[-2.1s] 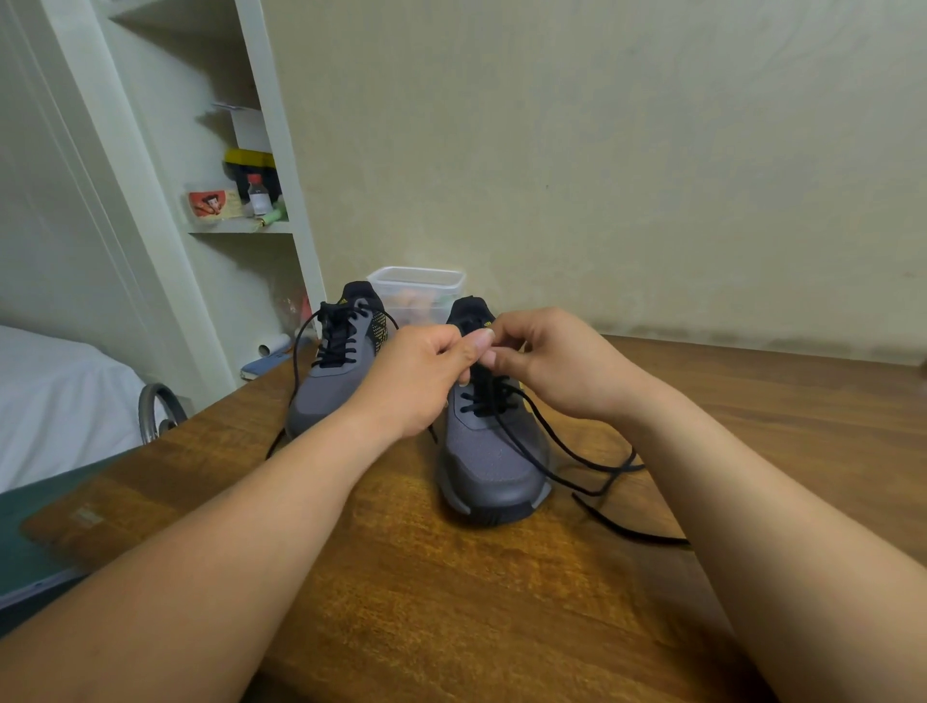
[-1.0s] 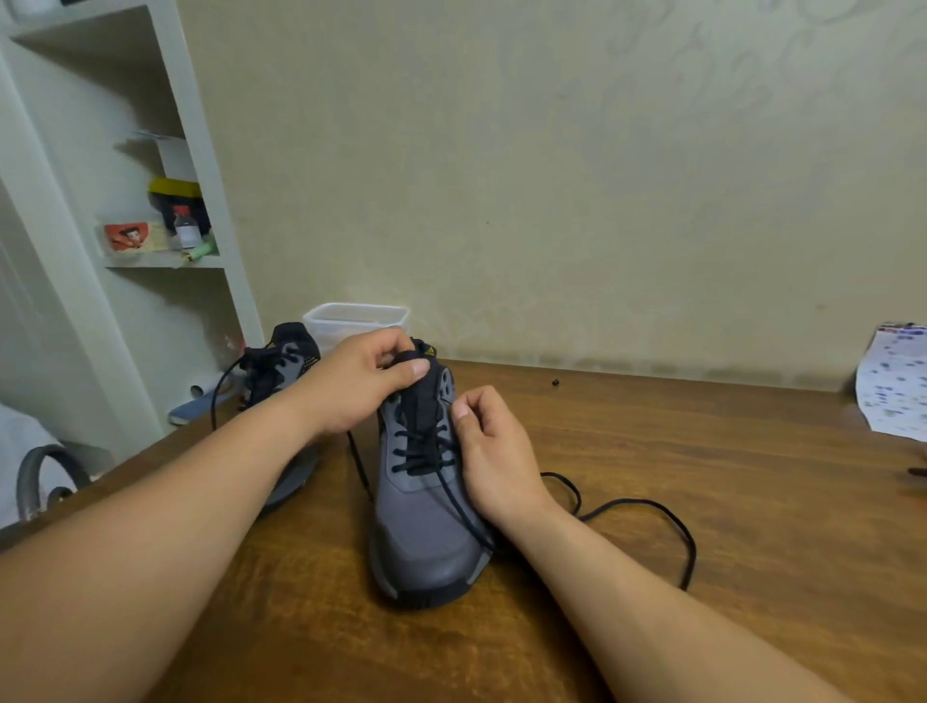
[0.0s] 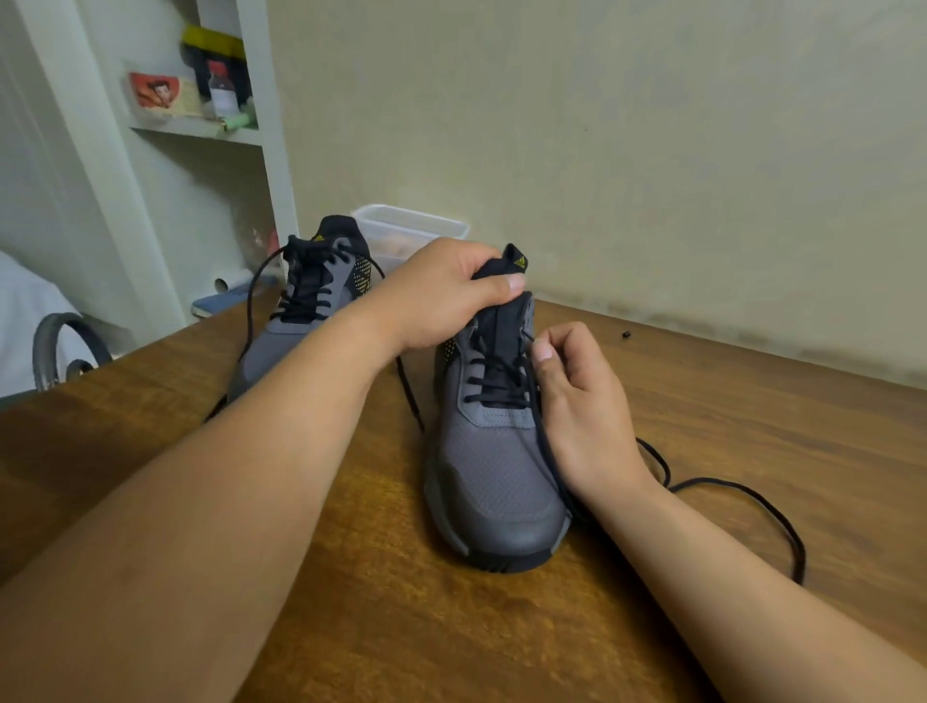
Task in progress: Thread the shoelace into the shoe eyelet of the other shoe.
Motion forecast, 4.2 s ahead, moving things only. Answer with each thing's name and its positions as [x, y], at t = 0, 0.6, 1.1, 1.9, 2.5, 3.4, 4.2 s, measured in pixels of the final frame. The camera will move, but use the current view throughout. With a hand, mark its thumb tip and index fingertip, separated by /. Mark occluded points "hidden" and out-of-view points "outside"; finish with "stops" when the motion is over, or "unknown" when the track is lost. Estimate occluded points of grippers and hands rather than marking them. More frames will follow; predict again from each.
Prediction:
black shoelace: [537, 417] [530, 403] [529, 401] [531, 401] [521, 407] [509, 392] [509, 390]
left hand: [516, 282]/[492, 306] [493, 272]/[504, 278] [488, 276]/[501, 277] [485, 274]/[496, 278] [500, 284]/[499, 300] [473, 354]/[467, 354] [471, 344]/[475, 349]
right hand: [542, 337]/[533, 361] [534, 340]/[526, 344] [540, 357]/[527, 352] [516, 341]/[509, 344] [508, 335]/[500, 363] stops

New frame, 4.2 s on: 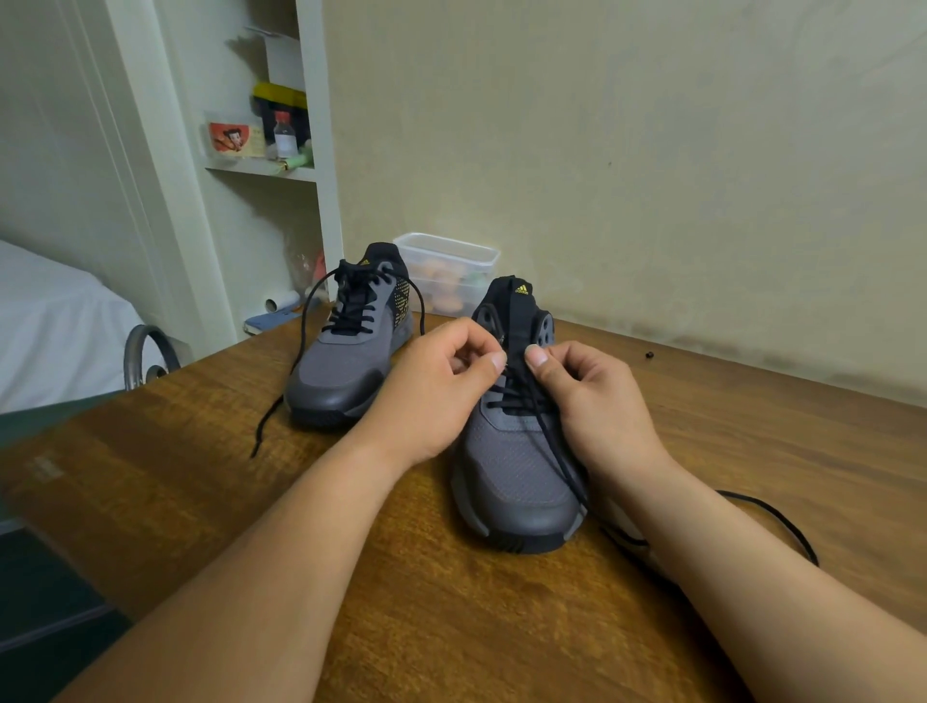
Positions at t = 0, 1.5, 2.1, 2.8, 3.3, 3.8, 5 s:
black shoelace: [532, 397] [536, 403] [540, 390] [534, 388] [524, 385] [524, 388] [551, 403]
left hand: [498, 355]/[501, 360] [496, 362]/[479, 385] [500, 350]/[471, 377] [481, 330]/[462, 358] [448, 322]/[442, 336] [474, 346]/[461, 366] [464, 359]/[489, 333]
right hand: [530, 347]/[526, 375] [560, 338]/[556, 339] [578, 327]/[577, 323] [562, 346]/[567, 323] [545, 355]/[549, 339] [558, 348]/[544, 343] [554, 432]/[583, 436]

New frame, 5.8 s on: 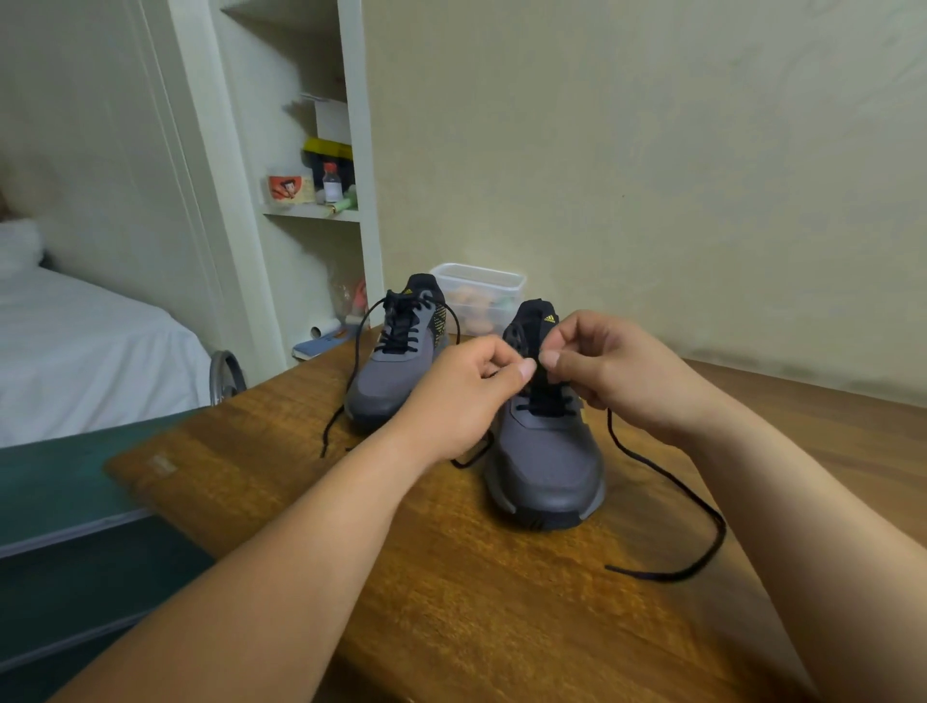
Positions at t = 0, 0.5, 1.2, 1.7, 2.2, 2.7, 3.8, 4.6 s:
black shoelace: [545, 386] [528, 393] [516, 377] [516, 373] [520, 376] [529, 386] [536, 397] [540, 400]
left hand: [533, 362]/[522, 378] [512, 388]/[501, 404] [457, 384]/[451, 399] [470, 379]/[472, 375] [485, 385]/[484, 378] [488, 369]/[498, 373] [504, 365]/[512, 366] [510, 377]/[516, 385]
right hand: [547, 357]/[547, 361] [528, 379]/[524, 381] [545, 362]/[541, 364] [546, 362]/[539, 366] [540, 363]/[527, 367] [567, 331]/[563, 343] [544, 310]/[555, 332] [548, 300]/[542, 314]

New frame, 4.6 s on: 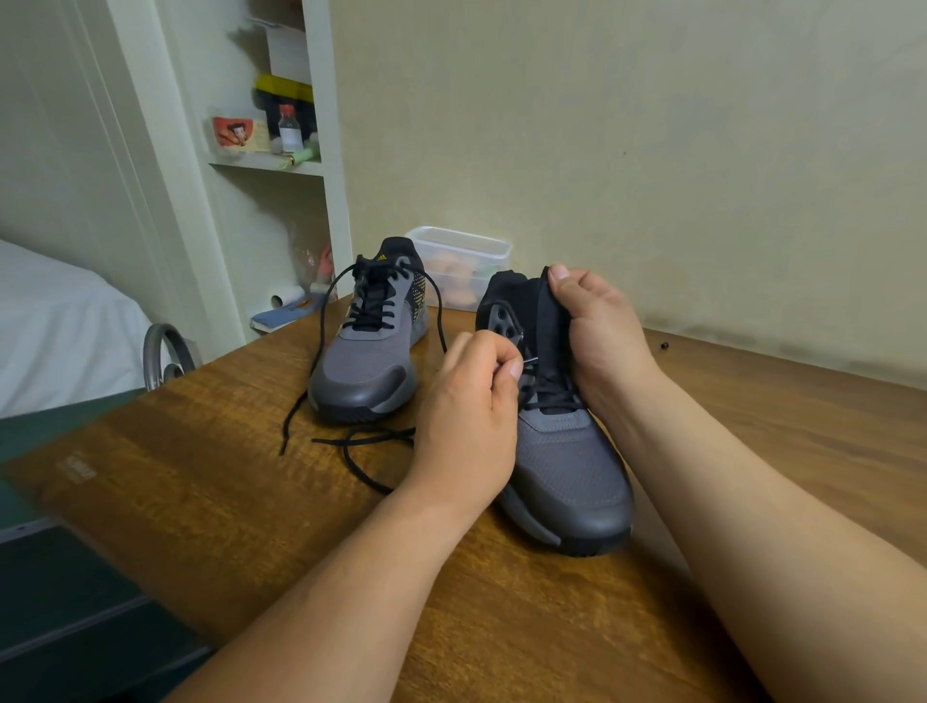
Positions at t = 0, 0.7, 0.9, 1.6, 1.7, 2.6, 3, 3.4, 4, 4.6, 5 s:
black shoelace: [542, 388] [541, 391] [540, 392] [545, 395] [550, 390] [570, 360] [564, 371] [578, 367] [579, 372] [573, 357] [575, 365]
left hand: [507, 361]/[514, 372] [518, 352]/[513, 360] [524, 349]/[521, 363] [536, 354]/[537, 363] [534, 354]/[537, 364] [562, 387]/[527, 356] [558, 388]/[522, 354] [563, 389]/[523, 355] [559, 391]/[519, 351] [555, 389]/[518, 350] [543, 390]/[517, 346]
right hand: [548, 270]/[542, 287] [548, 272]/[541, 289] [547, 273]/[539, 290] [557, 265]/[530, 289] [595, 270]/[563, 282] [647, 323]/[639, 328] [574, 357]/[581, 376] [648, 317]/[660, 331] [615, 325]/[630, 346] [651, 345]/[639, 344] [630, 329]/[632, 350]

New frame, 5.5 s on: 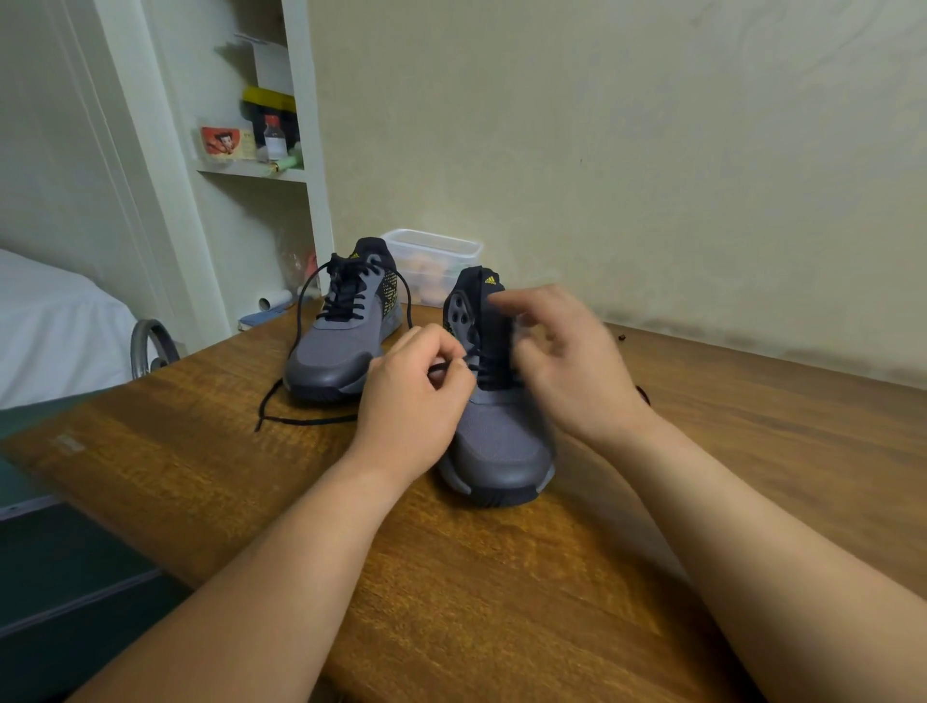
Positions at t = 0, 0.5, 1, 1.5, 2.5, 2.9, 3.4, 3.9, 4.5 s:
black shoelace: [490, 371] [483, 339] [499, 346] [450, 373] [474, 373] [502, 369] [484, 373] [505, 366] [483, 365]
left hand: [459, 363]/[461, 368] [466, 346]/[465, 362] [455, 352]/[446, 381] [468, 372]/[474, 380] [468, 348]/[471, 353] [438, 329]/[426, 360] [463, 335]/[453, 373] [434, 314]/[434, 346] [438, 314]/[451, 344]
right hand: [516, 340]/[491, 305] [495, 335]/[500, 344] [546, 297]/[553, 319] [461, 347]/[489, 372] [467, 357]/[469, 346] [526, 334]/[530, 339] [475, 353]/[473, 350] [517, 320]/[519, 330] [491, 337]/[489, 341]

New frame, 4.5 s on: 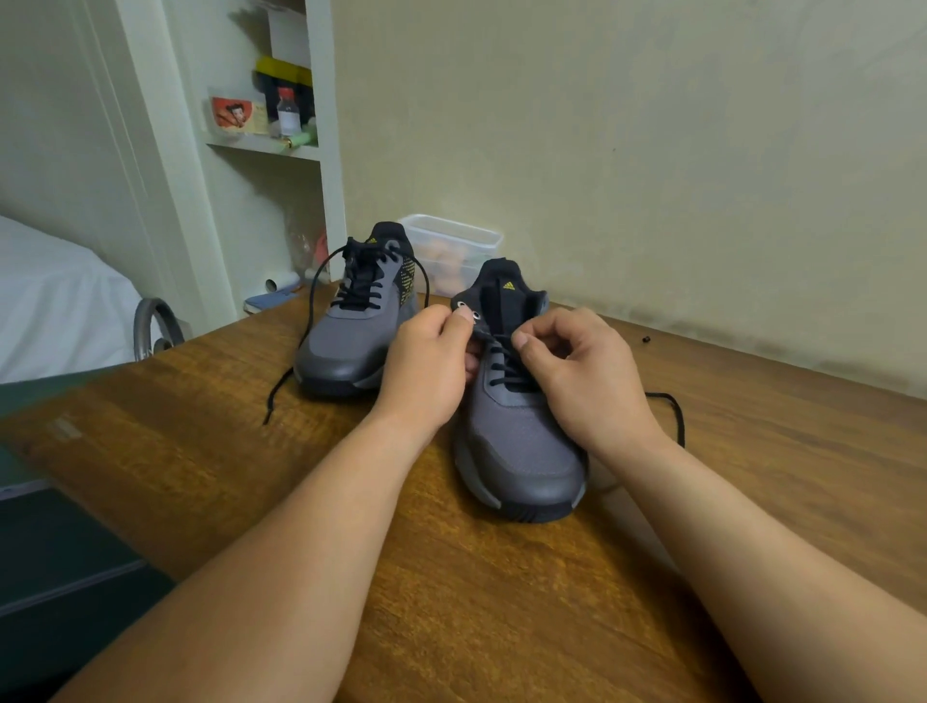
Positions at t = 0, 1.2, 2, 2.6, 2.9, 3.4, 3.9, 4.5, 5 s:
black shoelace: [510, 365] [511, 363] [520, 365] [522, 363] [516, 357] [518, 362] [516, 363] [514, 358] [535, 358]
left hand: [462, 308]/[474, 340] [479, 316]/[485, 333] [480, 311]/[475, 344] [487, 308]/[469, 348] [442, 295]/[443, 310] [473, 311]/[457, 340] [480, 316]/[456, 353] [408, 285]/[418, 298] [498, 328]/[475, 294]
right hand: [520, 336]/[517, 341] [513, 334]/[507, 338] [525, 305]/[538, 351] [541, 298]/[545, 338] [541, 298]/[545, 337] [547, 289]/[549, 332] [536, 310]/[533, 303] [551, 319]/[549, 330] [554, 361]/[554, 350]

